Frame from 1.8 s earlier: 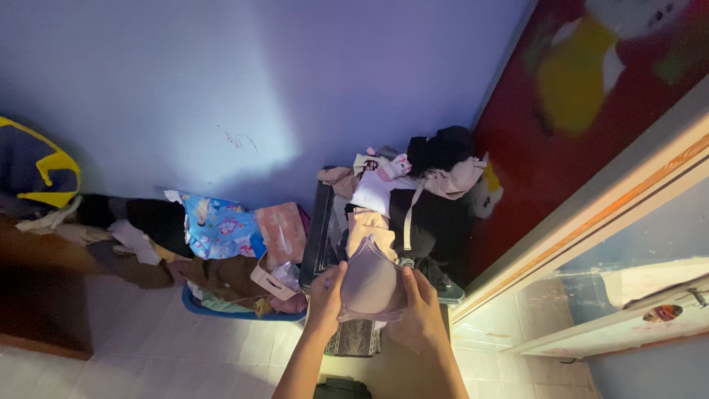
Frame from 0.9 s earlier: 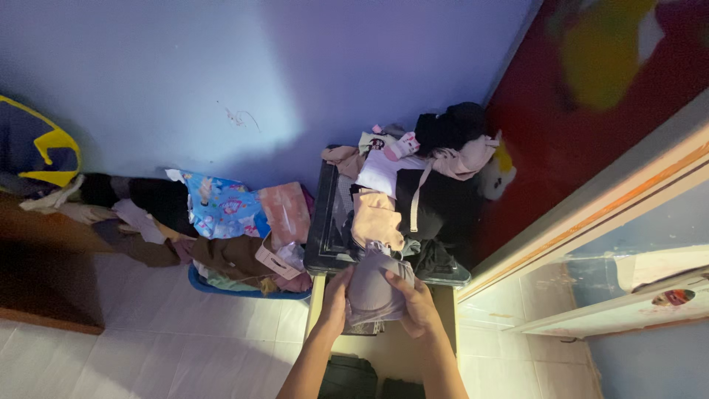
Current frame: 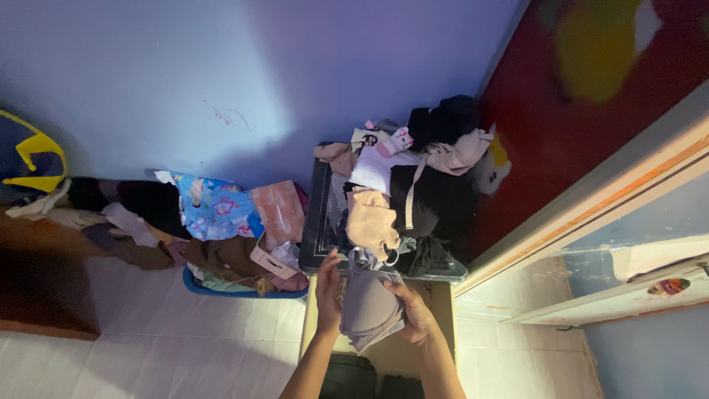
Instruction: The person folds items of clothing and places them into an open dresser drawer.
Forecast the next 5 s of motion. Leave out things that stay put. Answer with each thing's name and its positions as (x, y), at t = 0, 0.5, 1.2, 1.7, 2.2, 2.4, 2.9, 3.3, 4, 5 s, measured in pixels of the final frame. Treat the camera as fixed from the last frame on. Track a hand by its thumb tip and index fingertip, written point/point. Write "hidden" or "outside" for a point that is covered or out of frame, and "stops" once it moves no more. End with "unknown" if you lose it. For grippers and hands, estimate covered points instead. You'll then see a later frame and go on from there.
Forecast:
grey-mauve padded bra: (370, 306) (376, 287) (382, 295) (396, 312) (405, 298) (405, 297) (402, 298) (404, 298) hidden hidden
left hand: (334, 274)/(340, 263) (334, 277)/(345, 269) (367, 293)/(378, 288) (383, 307)/(387, 305) (394, 288)/(394, 284) (396, 284)/(396, 278) (399, 285)/(391, 274) (390, 307)/(397, 285) (399, 298)/(398, 279) (396, 288)/(401, 267)
right hand: (389, 282)/(377, 279) (401, 275)/(391, 270) (404, 291)/(397, 280) (413, 310)/(422, 305) (410, 302)/(428, 288) (406, 304)/(424, 289) (408, 308)/(408, 276) (404, 299)/(407, 274) (406, 307)/(412, 281) (404, 286)/(408, 267)

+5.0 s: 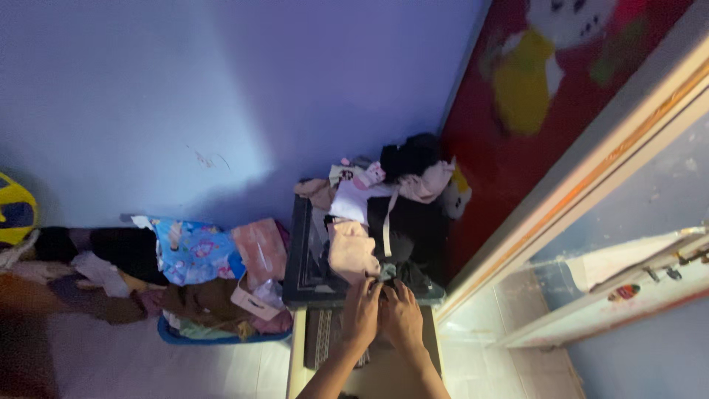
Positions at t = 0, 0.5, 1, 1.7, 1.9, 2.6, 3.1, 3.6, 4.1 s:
pale pink bra: (427, 183) (427, 183) (428, 181) (409, 197) (384, 210) (366, 278) (366, 303) (362, 314) (358, 312)
left hand: (376, 304)/(379, 283) (390, 254)/(391, 230) (399, 218)/(397, 197) (386, 219)/(381, 205) (386, 236)/(370, 216) (334, 286)/(347, 278) (338, 293)/(343, 280) (346, 312)/(351, 291) (352, 307)/(355, 290)
right hand: (384, 302)/(386, 284) (397, 247)/(401, 231) (407, 203)/(428, 182) (395, 225)/(396, 222) (376, 252)/(375, 240) (376, 283)/(391, 250) (367, 316)/(381, 283) (363, 317)/(370, 284) (364, 321)/(369, 283)

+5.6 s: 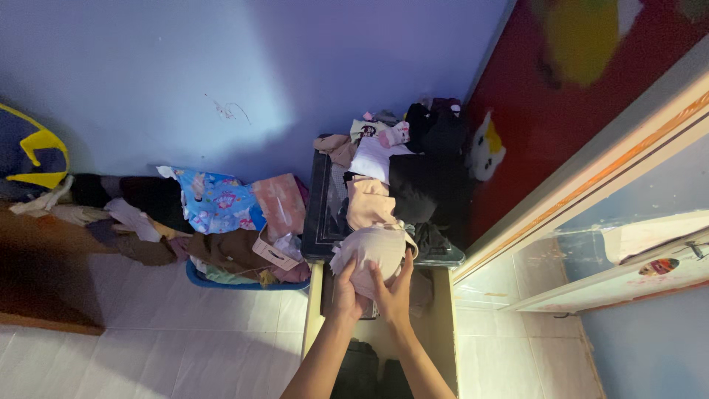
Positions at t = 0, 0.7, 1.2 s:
pale pink bra: (371, 257) (376, 262) (383, 268)
left hand: (352, 257)/(362, 247) (365, 284)/(359, 251) (354, 281)/(356, 242)
right hand: (373, 265)/(406, 249) (377, 268)/(385, 250) (381, 276)/(386, 250)

